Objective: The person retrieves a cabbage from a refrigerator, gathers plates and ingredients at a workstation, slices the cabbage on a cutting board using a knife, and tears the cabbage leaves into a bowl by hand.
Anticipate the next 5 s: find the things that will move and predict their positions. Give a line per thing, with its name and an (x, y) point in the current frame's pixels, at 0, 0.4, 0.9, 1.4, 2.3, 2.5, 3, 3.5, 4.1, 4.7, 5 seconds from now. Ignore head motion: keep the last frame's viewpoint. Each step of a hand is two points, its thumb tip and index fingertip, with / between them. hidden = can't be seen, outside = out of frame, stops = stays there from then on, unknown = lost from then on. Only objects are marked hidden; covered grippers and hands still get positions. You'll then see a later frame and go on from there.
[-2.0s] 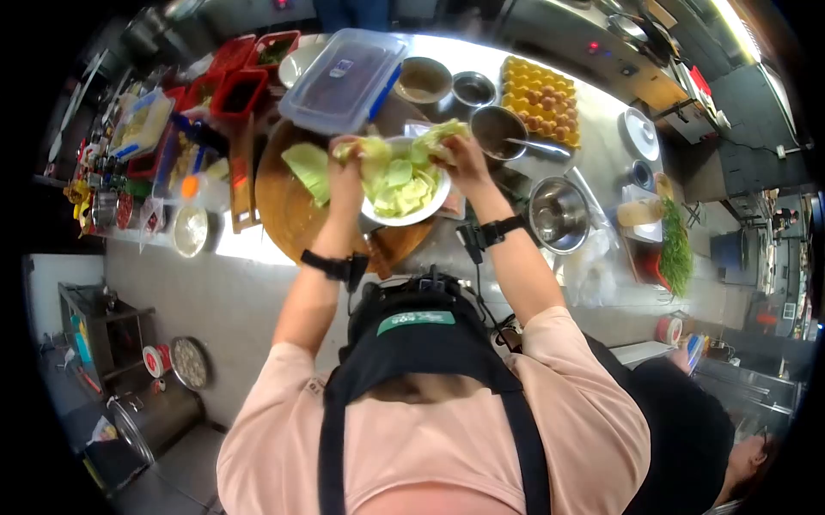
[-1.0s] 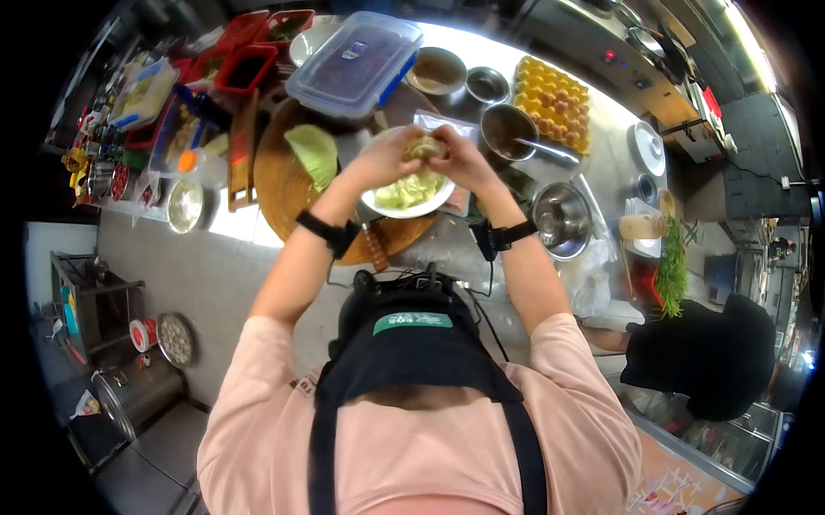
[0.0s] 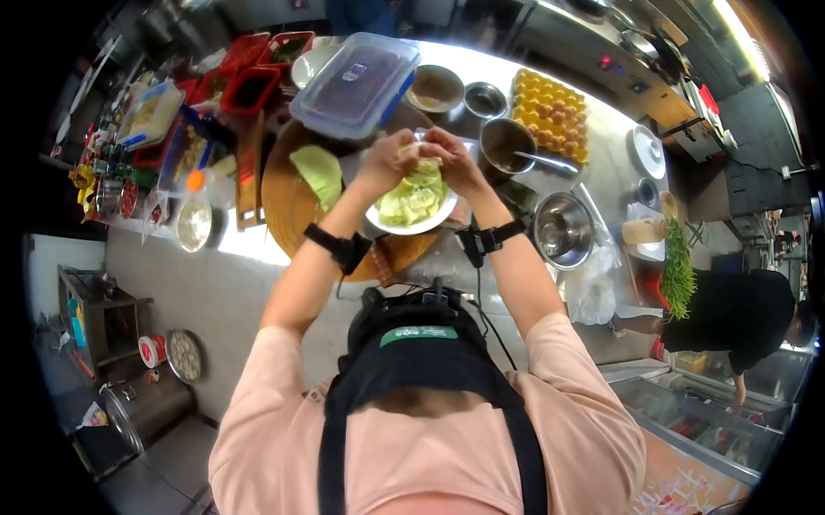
white bowl: (411, 194) (411, 194) (411, 194) (411, 194) (456, 203) (443, 197) (437, 192) (423, 191) (412, 193) (359, 221) (273, 241)
cleaver with wooden handle: (379, 257) (379, 257) (379, 257) (379, 257) (379, 257) (379, 257) (379, 257) (379, 257) (379, 257) (379, 257) (364, 205)
small clump of cabbage leaves: (423, 154) (432, 166) (438, 164) (445, 163) (613, 169) (728, 235) hidden hidden hidden hidden hidden
left hand: (418, 149)/(415, 149) (417, 151)/(414, 145) (386, 171)/(380, 168) (401, 172)/(398, 156) (442, 172)/(447, 163) (435, 186)/(440, 159) (420, 219)/(425, 187) (405, 189)/(406, 175) (383, 203)/(393, 190) (323, 239)/(326, 225) (249, 261)/(251, 250)
right hand: (418, 149)/(420, 149) (428, 142)/(426, 146) (447, 147)/(454, 147) (451, 167)/(458, 161) (622, 169)/(621, 165) (732, 234)/(739, 234) (705, 258)/(711, 262) (671, 272)/(676, 266) (444, 177)/(453, 156) (399, 224)/(400, 211) (360, 258)/(367, 226)

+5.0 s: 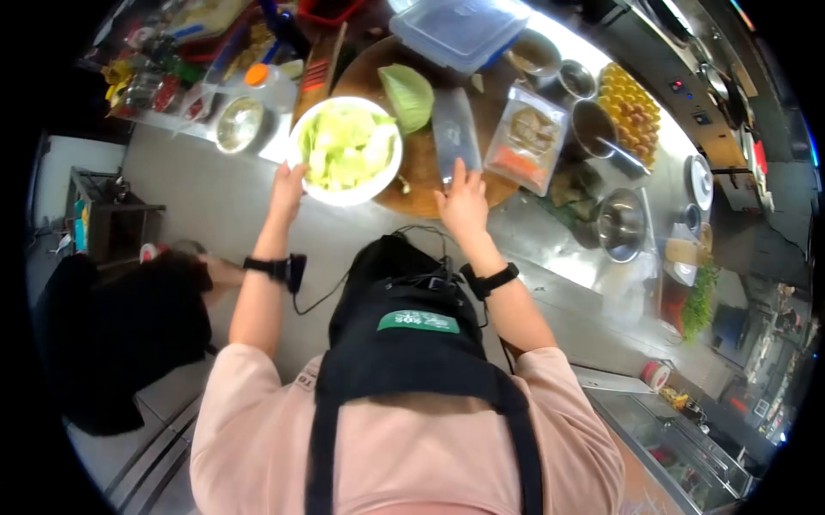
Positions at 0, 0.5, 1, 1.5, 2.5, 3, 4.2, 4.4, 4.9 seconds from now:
white bowl: (344, 151) (357, 112) (356, 102) stops
cleaver with wooden handle: (455, 139) (475, 137) (468, 120) (468, 120) (496, 167) (454, 142) (446, 132) (449, 130) (516, 111)
green cabbage wedge: (407, 97) (407, 97) (409, 85) (436, 127) (452, 149) (448, 141) (454, 142) (456, 140) (465, 136)
left hand: (309, 167)/(312, 157) (319, 106)/(325, 99) (319, 92)/(324, 92) (404, 137)/(417, 106) (437, 130)/(433, 124) (426, 150)/(431, 128) (426, 150)/(436, 128) (424, 155)/(432, 132) (439, 155)/(441, 117)
right hand: (442, 191)/(461, 160) (460, 191)/(470, 167) (404, 94)/(436, 73) (462, 157)/(464, 118) (493, 217)/(506, 201) (469, 208)/(475, 188) (455, 189)/(462, 187) (456, 179)/(463, 179) (520, 159)/(527, 139)

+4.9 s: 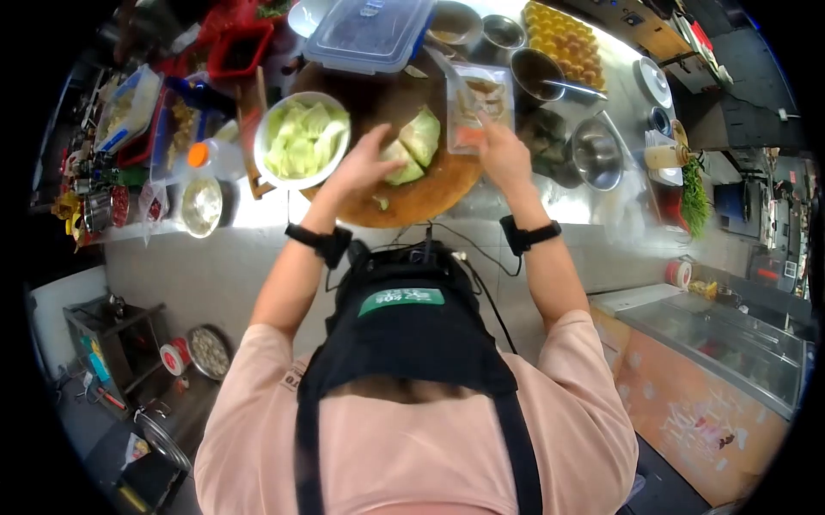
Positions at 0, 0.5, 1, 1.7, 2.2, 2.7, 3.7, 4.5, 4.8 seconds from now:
cleaver with wooden handle: (459, 93) (455, 93) (424, 96) stops
green cabbage wedge: (420, 135) (426, 130) (444, 108) (271, 131) (278, 112) (271, 89) (320, 110) (307, 124) (285, 132)
left hand: (403, 164)/(390, 125) (434, 133)/(411, 110) (410, 92)/(410, 78) (265, 143)/(268, 110) (267, 135)/(267, 101) (257, 110)/(269, 89) (245, 125)/(254, 111) (272, 143)/(275, 111) (265, 132)/(265, 99)
right hand: (481, 138)/(480, 116) (450, 123)/(453, 116) (452, 100)/(454, 91) (268, 138)/(288, 119) (267, 130)/(280, 97) (264, 110)/(280, 81) (325, 110)/(339, 88) (305, 134)/(319, 108) (287, 139)/(298, 111)

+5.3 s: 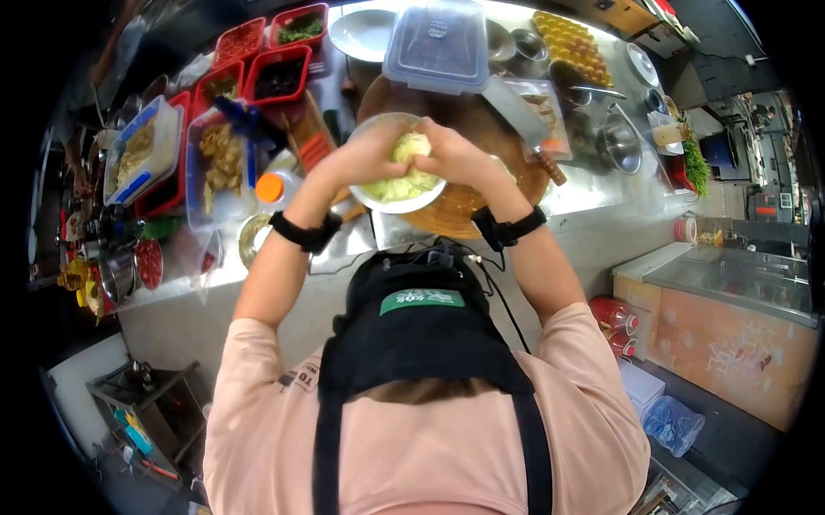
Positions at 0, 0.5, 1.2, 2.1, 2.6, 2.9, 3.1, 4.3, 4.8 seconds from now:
green cabbage wedge: (412, 151) (415, 151) (415, 144) (404, 131) (459, 130) (460, 134) (440, 123) (441, 125) (464, 135)
left hand: (407, 163)/(411, 126) (404, 139)/(412, 129) (408, 124)/(411, 121) (384, 93)/(393, 112) (405, 101)/(402, 105) (427, 140)/(423, 126) (430, 130)/(423, 113) (390, 116)/(395, 111) (416, 167)/(408, 161)
right hand: (414, 160)/(415, 131) (413, 140)/(413, 122) (415, 128)/(419, 112) (412, 117)/(417, 113) (472, 111)/(477, 114) (474, 115)/(485, 117) (447, 117)/(459, 120) (449, 111)/(444, 115) (482, 121)/(473, 122)

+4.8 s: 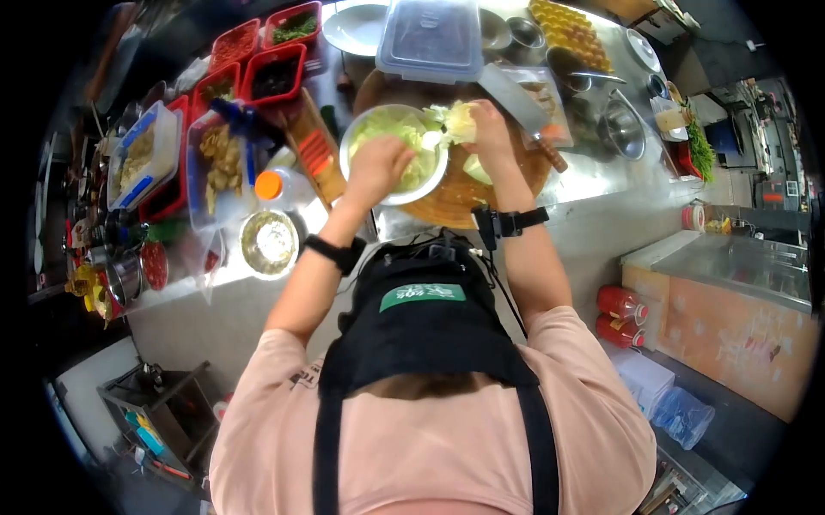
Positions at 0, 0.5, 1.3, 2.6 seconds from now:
green cabbage wedge: (456, 122) (440, 132) (406, 109) (480, 111)
left hand: (410, 156)/(402, 151) (417, 167)/(409, 130) (405, 97)/(401, 107) (364, 142)/(380, 115)
right hand: (475, 107)/(466, 109) (456, 120)/(446, 120) (402, 109)/(405, 107) (415, 122)/(415, 102)

